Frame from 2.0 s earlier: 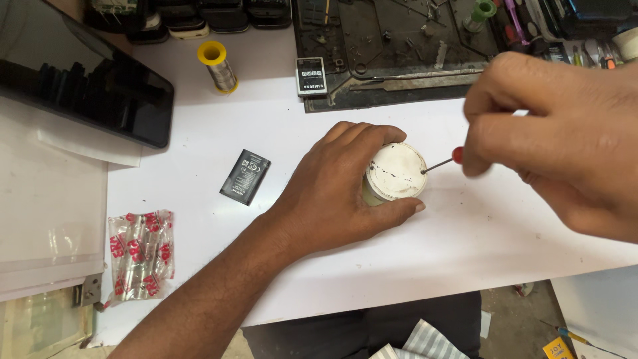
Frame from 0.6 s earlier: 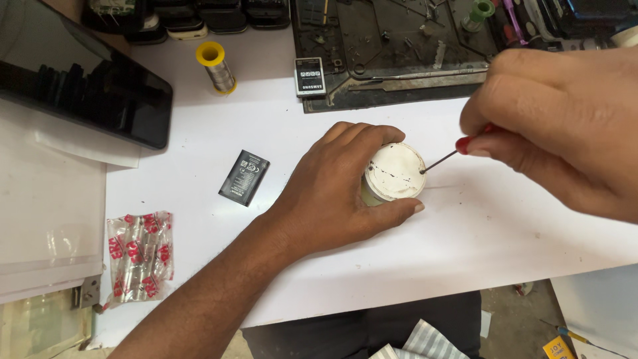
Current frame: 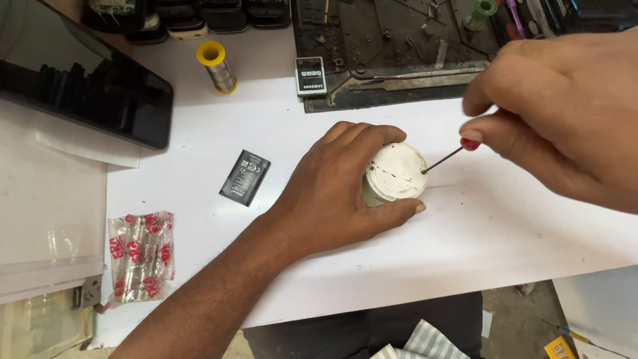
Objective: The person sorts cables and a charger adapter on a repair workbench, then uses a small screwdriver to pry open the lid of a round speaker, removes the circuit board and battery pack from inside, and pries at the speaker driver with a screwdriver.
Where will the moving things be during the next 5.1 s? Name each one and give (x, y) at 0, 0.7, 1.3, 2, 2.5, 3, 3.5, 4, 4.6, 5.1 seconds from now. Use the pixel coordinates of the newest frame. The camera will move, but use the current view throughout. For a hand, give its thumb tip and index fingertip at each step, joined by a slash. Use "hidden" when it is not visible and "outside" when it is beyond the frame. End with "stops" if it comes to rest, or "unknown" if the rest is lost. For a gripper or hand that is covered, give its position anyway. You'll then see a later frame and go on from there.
red-handled small screwdriver: (470, 144) (467, 105) hidden hidden hidden hidden hidden (492, 63) hidden hidden
round yellow-green speaker body: (375, 194) (366, 181) (363, 177) (357, 178) (359, 175) (363, 174) (362, 175) (369, 179) (375, 181) (374, 182)
round white speaker lid: (398, 171) (383, 154) (379, 151) (372, 151) (375, 152) (379, 149) (378, 148) (387, 153) (401, 164) (400, 166)
left hand: (416, 213)/(397, 142) (402, 193)/(377, 119) (400, 190)/(377, 119) (391, 183)/(365, 120) (391, 186)/(369, 118) (395, 189)/(374, 114) (397, 188)/(374, 115) (392, 192)/(377, 119) (398, 208)/(383, 139) (379, 204)/(379, 148)
right hand: (484, 146)/(476, 109) (426, 106)/(424, 101) (412, 153)/(418, 143) (412, 151)/(420, 145) (410, 152)/(408, 141) (407, 153)/(414, 139) (408, 154)/(408, 144) (452, 54)/(464, 62) (389, 78)/(395, 72) (366, 59)/(371, 52)

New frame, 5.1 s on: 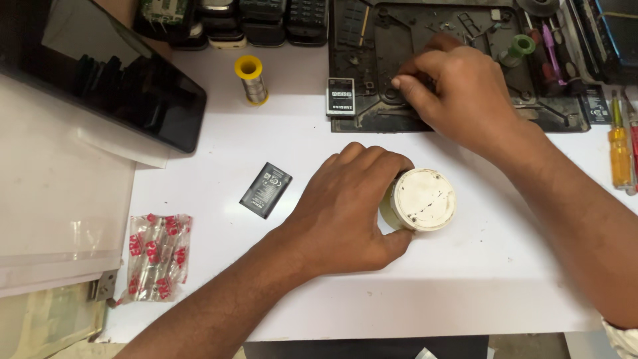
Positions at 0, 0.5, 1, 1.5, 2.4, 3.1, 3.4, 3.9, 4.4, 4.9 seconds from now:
red-handled small screwdriver: hidden (524, 71) (457, 157) (465, 172) (484, 190) (456, 193) (441, 199) (475, 185) (451, 202) (470, 188)
round yellow-green speaker body: (395, 210) (394, 208) (396, 202) (393, 196) (393, 195) (388, 203) stops
round white speaker lid: (424, 198) (422, 196) (425, 189) (421, 182) (420, 181) (410, 182) (413, 181) stops
left hand: (398, 233)/(404, 178) (402, 234)/(403, 176) (418, 232)/(410, 161) (413, 221)/(413, 156) (411, 221)/(413, 155) (411, 222)/(407, 159) (414, 226)/(403, 147) (413, 223)/(399, 157) stops
right hand: (398, 86)/(403, 79) (515, 40)/(498, 38) (483, 136)/(494, 115) (491, 148)/(499, 129) (470, 194)/(471, 164) (477, 201)/(501, 185) (483, 214)/(455, 195) (491, 199)/(502, 178) (484, 233)/(466, 200) (496, 209)/(478, 183)

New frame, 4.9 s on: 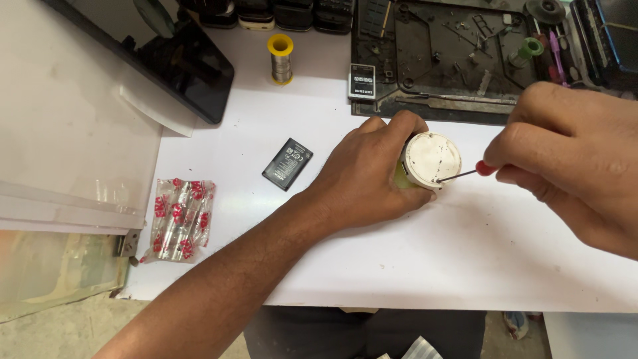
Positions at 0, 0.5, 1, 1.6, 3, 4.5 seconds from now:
round white speaker lid: (433, 160) (433, 159) (433, 160) (433, 159) (433, 159) (421, 149)
left hand: (429, 200)/(421, 139) (430, 201)/(421, 139) (430, 200)/(421, 140) (429, 199)/(421, 138) (428, 200)/(422, 138) (431, 186)/(416, 125)
right hand: (508, 188)/(493, 163) (498, 208)/(494, 153) (528, 186)/(497, 185) (507, 185)/(496, 162) (501, 166)/(504, 146) (432, 173)/(446, 164)

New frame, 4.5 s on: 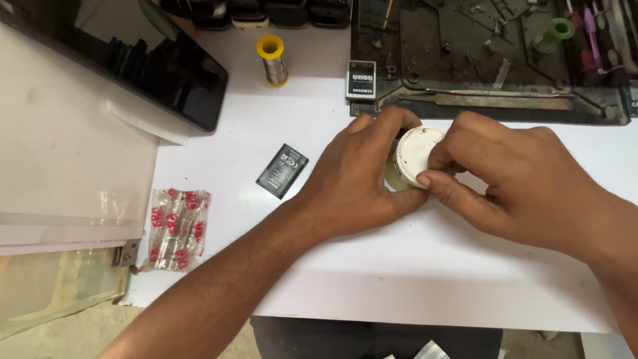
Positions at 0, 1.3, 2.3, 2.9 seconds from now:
left hand: (431, 196)/(416, 129) (428, 198)/(414, 131) (353, 139)/(351, 105) (372, 104)/(340, 82)
right hand: (432, 182)/(448, 171) (433, 185)/(452, 175) (434, 62)/(438, 54) (462, 128)/(466, 119)

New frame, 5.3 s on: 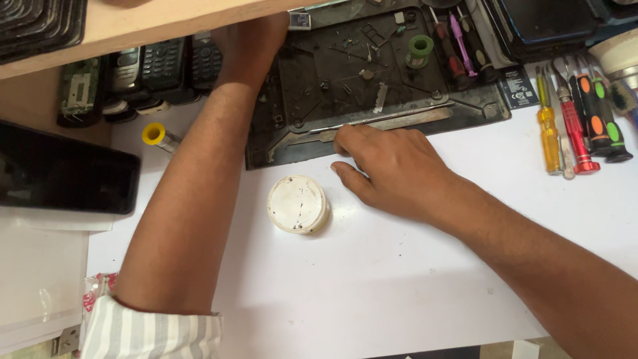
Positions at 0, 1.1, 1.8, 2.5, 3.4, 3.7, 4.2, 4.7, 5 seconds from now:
silver-edged Samsung battery: (299, 20) hidden (288, 29) hidden hidden hidden hidden hidden hidden
black phone battery: (199, 242) (199, 242) (272, 53) (293, 18) stops
yellow solder wire spool: (161, 139) (161, 139) (161, 139) (161, 139) (161, 140) (181, 108) (307, 20) (310, 23) (309, 27)
left hand: outside (210, 200)/(178, 179) (250, 43)/(245, 45) (272, 7)/outside (173, 146)/(136, 122) (200, 114)/(177, 96) (311, 23)/outside stops

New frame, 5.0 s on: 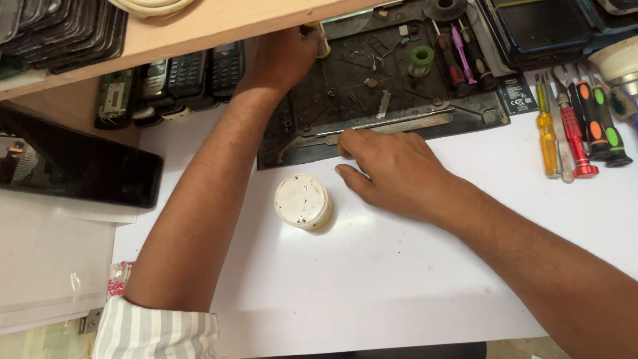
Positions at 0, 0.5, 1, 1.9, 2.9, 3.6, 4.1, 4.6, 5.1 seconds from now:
red-handled small screwdriver: hidden hidden hidden (359, 191) (379, 165) (380, 172) (380, 177) (370, 200) (366, 200)
round yellow-green speaker body: (312, 217) (312, 217) (312, 217) (299, 214) (303, 190) (304, 196) (308, 199) stops
round white speaker lid: (301, 199) (301, 199) (301, 199) (304, 197) (333, 170) (328, 174) (303, 169) stops
yellow solder wire spool: (319, 40) (314, 36) (319, 38) (289, 61) stops
left hand: (321, 34)/(308, 15) (321, 39)/(305, 17) (322, 37)/(304, 14) (314, 235)/(293, 163) (298, 218)/(281, 163) (296, 223)/(284, 168) (294, 229)/(296, 170) (298, 226)/(291, 170) (302, 223)/(289, 167)
right hand: (342, 171)/(350, 154) (343, 171)/(349, 153) (343, 171)/(350, 154) (329, 233)/(325, 171) (359, 190)/(343, 142) (349, 201)/(364, 155) (344, 194)/(344, 167) (337, 220)/(328, 198) (335, 221)/(323, 181)

